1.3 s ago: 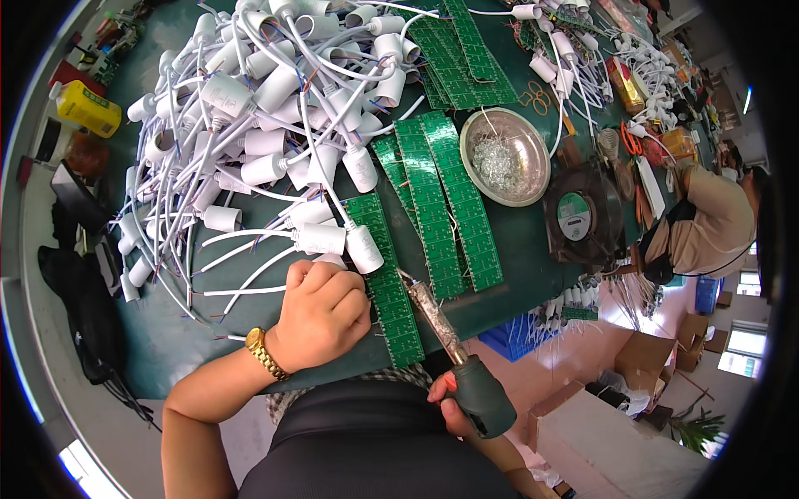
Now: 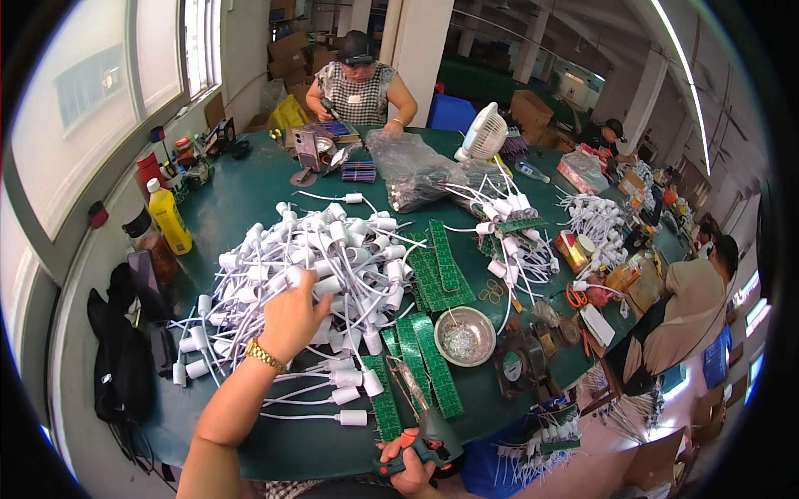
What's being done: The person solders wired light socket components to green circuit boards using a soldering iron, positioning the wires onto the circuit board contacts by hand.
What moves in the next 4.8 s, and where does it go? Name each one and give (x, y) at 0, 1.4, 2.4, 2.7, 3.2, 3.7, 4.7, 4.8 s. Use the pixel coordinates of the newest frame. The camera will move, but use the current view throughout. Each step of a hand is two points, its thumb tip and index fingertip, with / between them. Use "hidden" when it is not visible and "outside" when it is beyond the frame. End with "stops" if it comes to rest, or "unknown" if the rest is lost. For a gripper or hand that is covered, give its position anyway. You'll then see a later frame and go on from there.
soldering gun with dark green handle: (427, 422) (435, 429) (444, 475) (437, 492) (424, 493) (446, 482) (436, 492) (433, 494)
left hand: (326, 299)/(313, 282) (356, 455)/(368, 444) (360, 429)/(364, 423) stops
right hand: (409, 448)/(406, 437) (415, 456)/(413, 435) (419, 496)/(424, 485) outside outside/(413, 497) outside/(426, 496) outside outside

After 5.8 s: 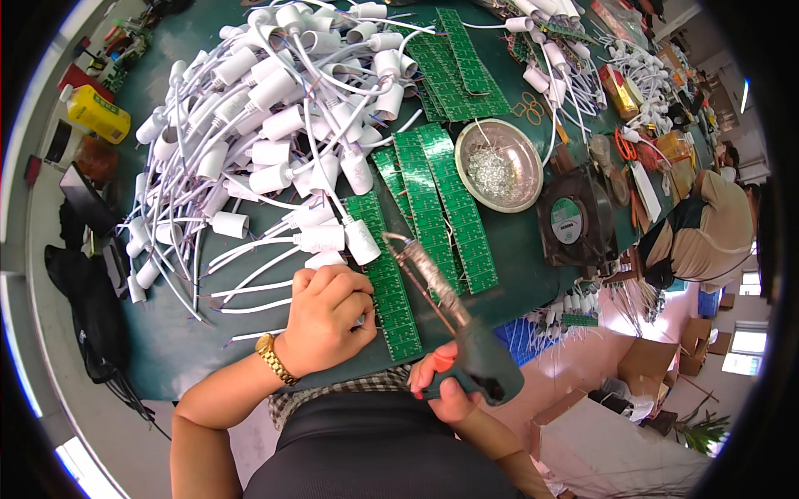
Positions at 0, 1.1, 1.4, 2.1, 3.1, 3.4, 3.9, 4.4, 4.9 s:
soldering gun with dark green handle: (472, 339) (470, 326) (468, 323) (459, 328) (460, 331) (460, 331) (456, 335) (442, 337) (439, 383)
white wired light socket: (358, 321) (355, 288) stops
white wired light socket: hidden (283, 123) (267, 157) (127, 194) (243, 278) (232, 276) hidden hidden hidden
left hand: (363, 312)/(366, 309) (290, 180)/(297, 166) (247, 160)/(240, 145) (104, 184)/(117, 170) (256, 287)/(245, 266) (244, 279)/(237, 262) (219, 270)/(214, 267) (351, 363)/(357, 359) (359, 324)/(360, 324)
right hand: (446, 388)/(436, 349) (442, 370)/(441, 332) (439, 369)/(438, 331) (427, 370)/(428, 334) (426, 376)/(428, 336) (426, 378)/(429, 338) (418, 379)/(422, 339) (406, 378)/(410, 342) (416, 413)/(418, 402)

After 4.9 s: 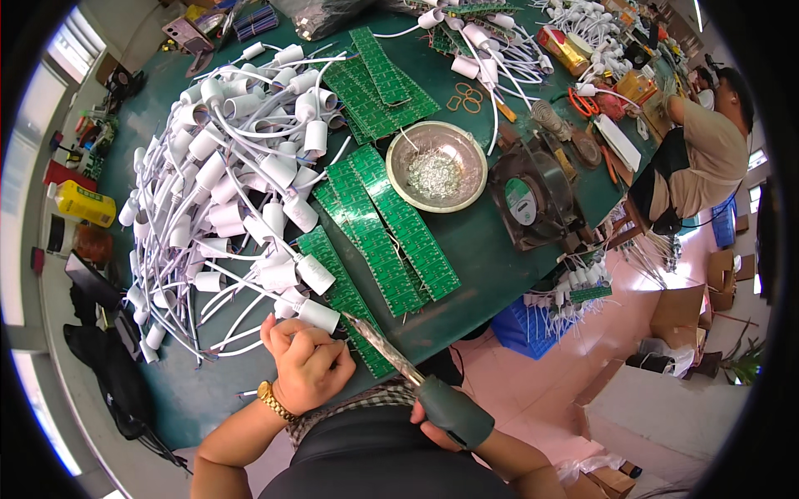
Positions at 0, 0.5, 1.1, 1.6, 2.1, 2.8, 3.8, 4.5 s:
soldering gun with dark green handle: (433, 393) (442, 407) (472, 392) (449, 409) (442, 412) (468, 391) (441, 323) (426, 337)
white wired light socket: hidden hidden hidden hidden hidden hidden (207, 168) (327, 396)
left hand: (340, 350)/(337, 350) (341, 352)/(340, 352) (341, 351)/(341, 354) (343, 354)/(340, 354) (342, 353)/(341, 351) (341, 353)/(342, 347) (237, 211)/(228, 183) (352, 410)/(338, 380)
right hand: (414, 425)/(416, 415) (430, 440)/(428, 420) (448, 426)/(450, 417) (438, 438)/(436, 417) (436, 437)/(437, 415) (432, 421)/(434, 408) (419, 372)/(413, 335) (401, 386)/(394, 346)

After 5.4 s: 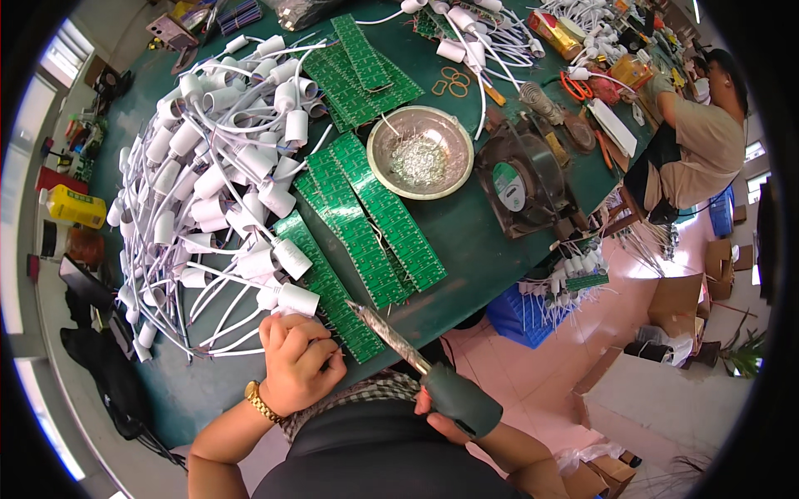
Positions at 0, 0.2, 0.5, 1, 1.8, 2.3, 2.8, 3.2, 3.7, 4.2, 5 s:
soldering gun with dark green handle: (442, 383) (447, 403) (437, 401) (454, 400) (466, 384) (455, 403) (446, 402) (443, 403) (475, 385) (439, 311) (444, 310)
white wired light socket: (325, 364) (324, 363) (325, 362) hidden hidden hidden (322, 363) hidden hidden hidden (316, 343)
left hand: (331, 353)/(334, 349) (329, 350)/(333, 349) (331, 350)/(334, 347) (331, 350)/(335, 346) (333, 355)/(332, 348) (333, 351)/(331, 350) (331, 350)/(330, 350) (332, 349)/(331, 349) (335, 350)/(331, 349) (339, 349)/(336, 351) (312, 321)/(316, 304)
right hand: (425, 420)/(420, 396) (437, 432)/(433, 410) (433, 430)/(430, 413) (438, 428)/(438, 414) (437, 416)/(438, 407) (439, 435)/(436, 417) (434, 429)/(433, 406) (435, 430)/(432, 409) (448, 407)/(446, 397) (428, 367)/(406, 332) (429, 361)/(409, 323)

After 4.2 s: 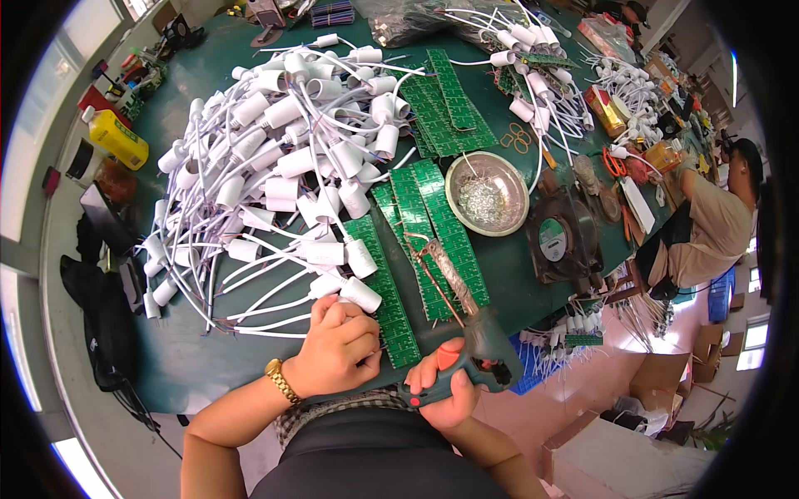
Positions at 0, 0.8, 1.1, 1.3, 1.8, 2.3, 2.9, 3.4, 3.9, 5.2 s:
soldering gun with dark green handle: (479, 331) (480, 332) (478, 338) (478, 340) (474, 340) (471, 337) (483, 388) (454, 419) (451, 411) (459, 411)
white wired light socket: hidden hidden hidden hidden (187, 122) (341, 366) (361, 357) (329, 330) (331, 332) (336, 349)
left hand: (371, 352)/(372, 352) (363, 318)/(373, 304) (351, 198)/(358, 188) (352, 193)/(356, 185) (234, 124)/(201, 76) (350, 390)/(359, 377) (368, 368)/(382, 365) (348, 334)/(349, 333) (352, 336)/(353, 335) (359, 355)/(359, 353)
right hand: (461, 378)/(445, 346) (459, 375)/(445, 339) (459, 380)/(448, 341) (456, 382)/(445, 342) (448, 383)/(440, 343) (449, 379)/(438, 340) (452, 422)/(450, 388) (426, 432)/(425, 420) (426, 431)/(423, 414) (437, 428)/(435, 416)

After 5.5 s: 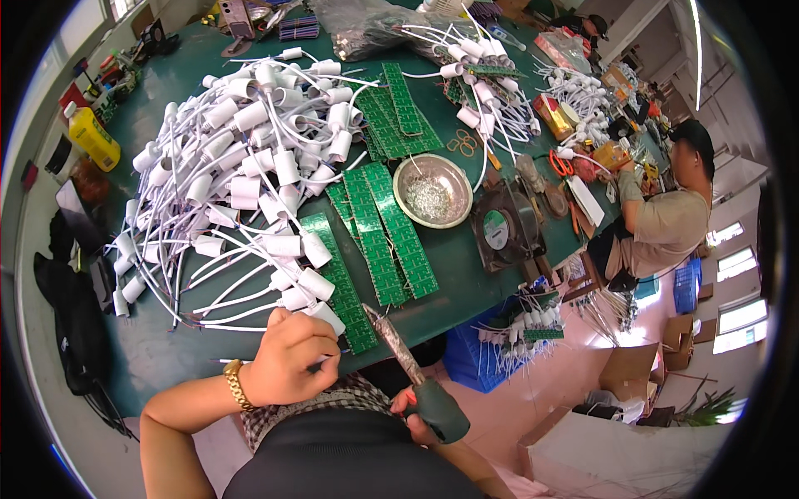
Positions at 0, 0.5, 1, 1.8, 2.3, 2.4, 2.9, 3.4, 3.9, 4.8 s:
soldering gun with dark green handle: (429, 395) (430, 390) (440, 401) (418, 420) (428, 425) (435, 419) (438, 417) (422, 415) (435, 416) (448, 388)
left hand: (331, 359)/(334, 357) (336, 359)/(339, 354) (331, 354)/(333, 351) (332, 354)/(333, 352) (332, 353)/(334, 350) (332, 354)/(335, 351) (334, 355)/(336, 352) (334, 353)/(337, 349) (334, 350)/(338, 347) (331, 348)/(339, 341)
right hand: (403, 417)/(401, 401) (407, 414)/(403, 399) (413, 425)/(413, 418) (405, 446)/(409, 438) (407, 450)/(403, 430) (413, 448)/(413, 431) (415, 444)/(414, 431) (408, 444)/(408, 432) (417, 443)/(413, 429) (420, 415)/(415, 402)

